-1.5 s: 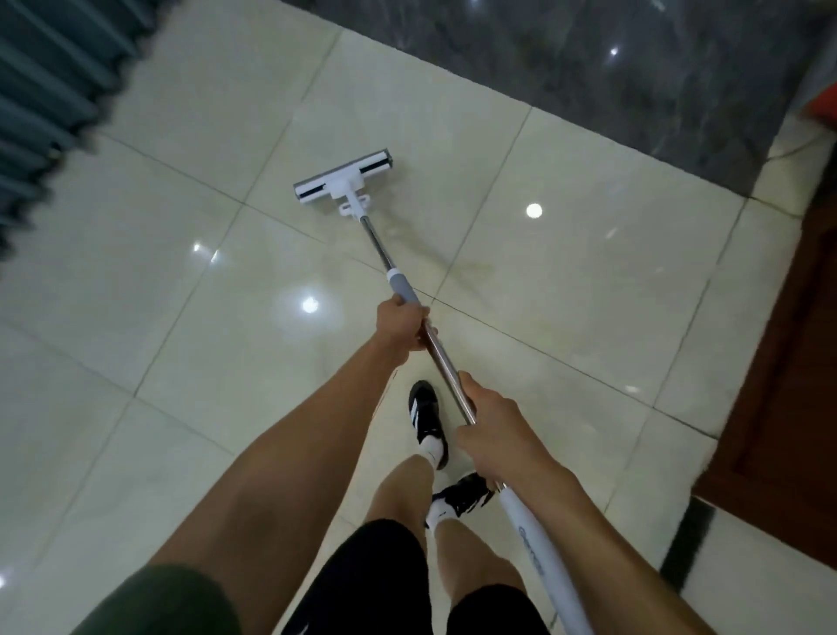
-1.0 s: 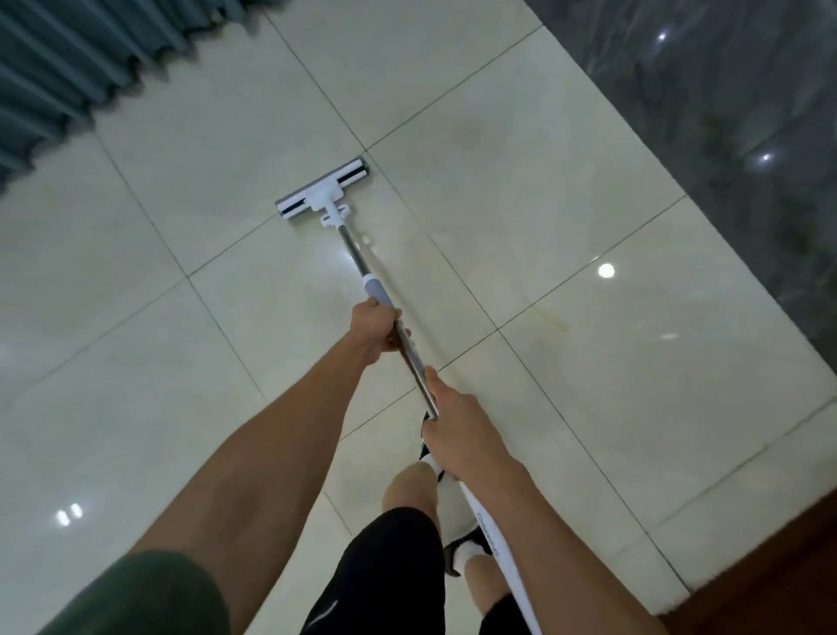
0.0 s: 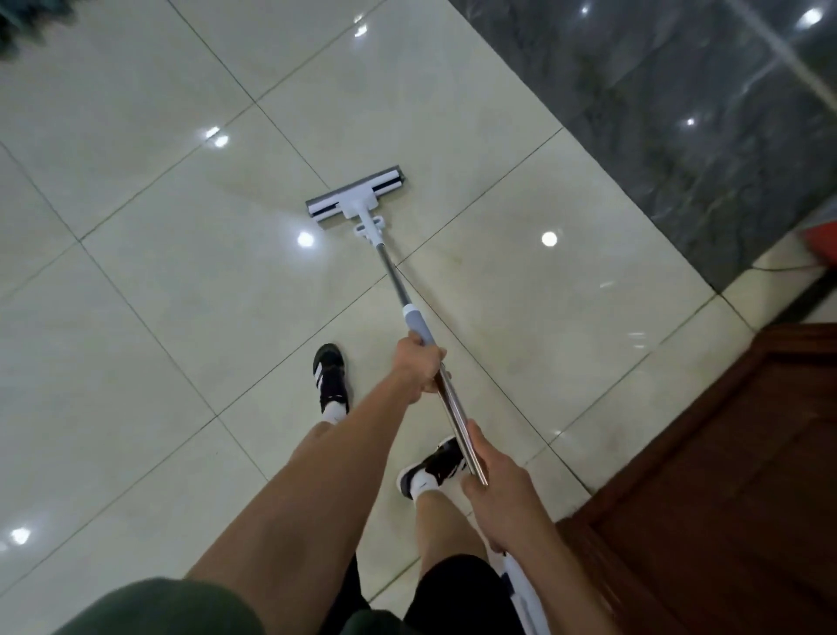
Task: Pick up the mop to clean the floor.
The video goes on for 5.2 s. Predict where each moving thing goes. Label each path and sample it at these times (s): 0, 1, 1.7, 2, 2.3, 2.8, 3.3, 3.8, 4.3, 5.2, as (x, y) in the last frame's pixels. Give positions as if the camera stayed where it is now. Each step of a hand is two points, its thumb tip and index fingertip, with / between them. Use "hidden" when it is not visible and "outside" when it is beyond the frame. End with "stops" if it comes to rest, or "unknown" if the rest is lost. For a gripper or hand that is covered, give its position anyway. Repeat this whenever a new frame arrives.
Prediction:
white sponge mop with metal handle: (432, 356) (316, 226) (304, 478) (289, 482) (286, 403) (267, 253) (182, 334) (210, 510) (243, 430) (191, 386)
left hand: (441, 353)/(433, 350) (332, 231)/(329, 228) (327, 463)/(327, 447) (313, 470)/(315, 438) (307, 402)/(313, 370) (291, 257)/(294, 251) (214, 333)/(218, 330) (240, 497)/(242, 480) (267, 424)/(276, 403) (220, 388)/(230, 375)
right hand: (464, 473)/(465, 413) (308, 297)/(320, 253) (257, 611)/(289, 542) (232, 612)/(270, 552) (228, 515)/(265, 461) (220, 328)/(251, 286) (123, 425)/(160, 377) (130, 634)/(184, 577) (159, 522)/(214, 488) (87, 444)/(141, 429)

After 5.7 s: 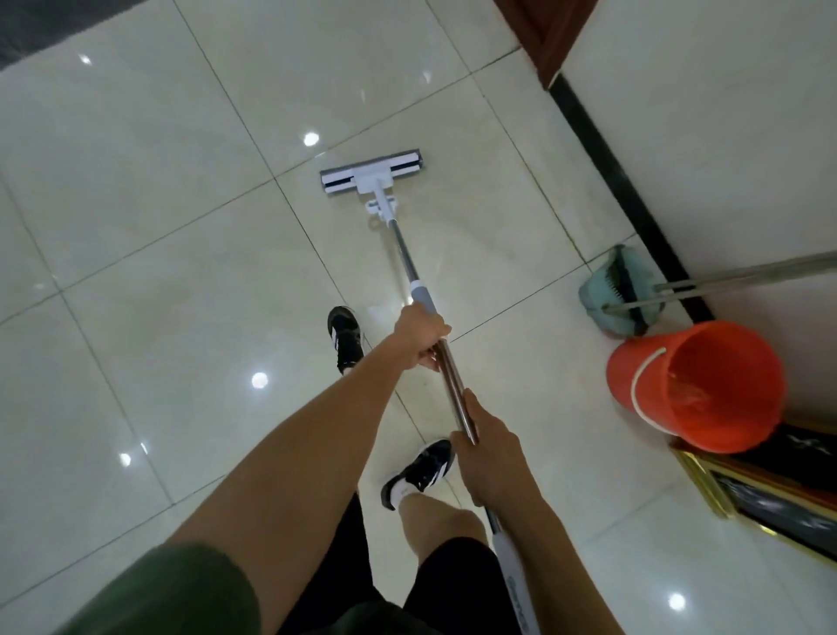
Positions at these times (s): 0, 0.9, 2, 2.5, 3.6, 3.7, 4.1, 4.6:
white sponge mop with metal handle: (437, 335) (362, 72) (331, 285) (350, 253) (454, 160) (464, 201) (507, 360) (494, 381)
left hand: (444, 332)/(434, 323) (375, 83)/(367, 86) (352, 284)/(350, 272) (367, 258)/(369, 245) (465, 172)/(461, 168) (474, 211)/(469, 205) (513, 361)/(498, 331) (500, 379)/(482, 341)
right hand: (457, 426)/(466, 382) (356, 108)/(375, 90) (281, 353)/(308, 331) (298, 303)/(324, 285) (432, 196)/(457, 186) (443, 243)/(468, 234) (496, 438)/(516, 411) (484, 497)/(504, 435)

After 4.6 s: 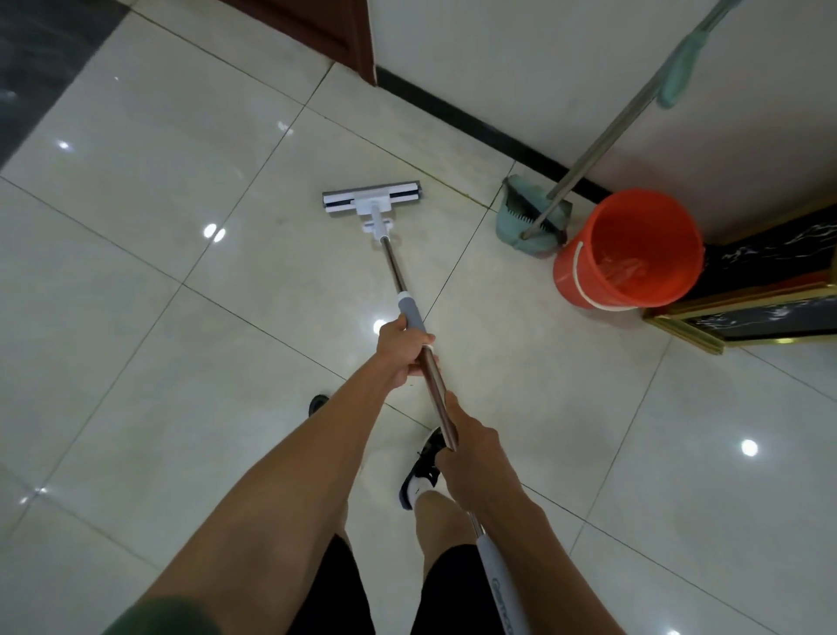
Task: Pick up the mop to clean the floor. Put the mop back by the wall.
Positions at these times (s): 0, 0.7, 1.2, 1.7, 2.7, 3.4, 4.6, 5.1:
white sponge mop with metal handle: (425, 347) (212, 375) (33, 459) (68, 428) (111, 281) (167, 198) outside outside
left hand: (434, 344)/(409, 321) (231, 360)/(203, 361) (59, 438)/(63, 449) (94, 414)/(104, 422) (128, 301)/(129, 300) (202, 232)/(198, 225) outside outside
right hand: (454, 446)/(449, 386) (258, 436)/(234, 395) (76, 465)/(33, 447) (97, 412)/(61, 408) (133, 228)/(137, 234) (190, 137)/(197, 138) outside outside

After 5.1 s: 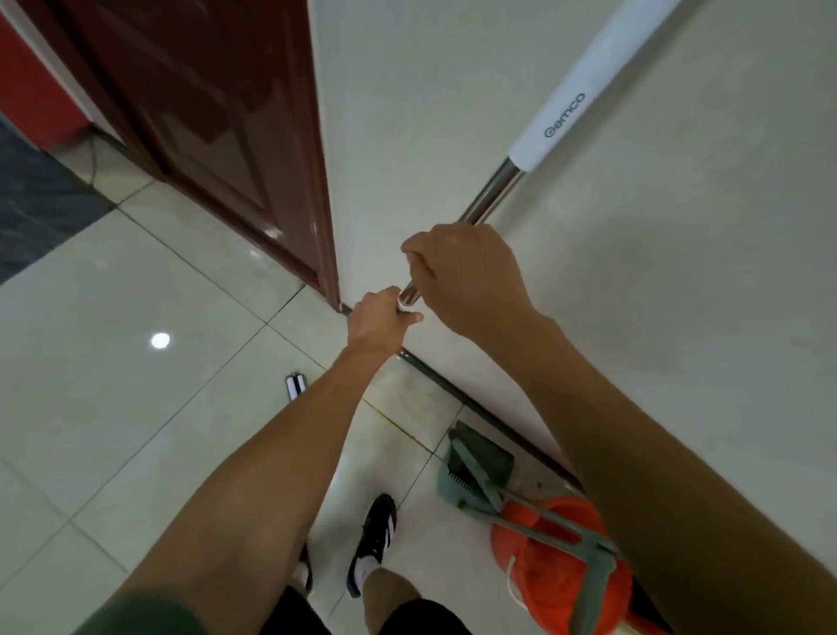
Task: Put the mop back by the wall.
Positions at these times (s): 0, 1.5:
white sponge mop with metal handle: (409, 296) (443, 238)
left hand: (419, 311)/(400, 311) (440, 255)/(437, 241)
right hand: (416, 251)/(411, 256) (481, 179)/(489, 172)

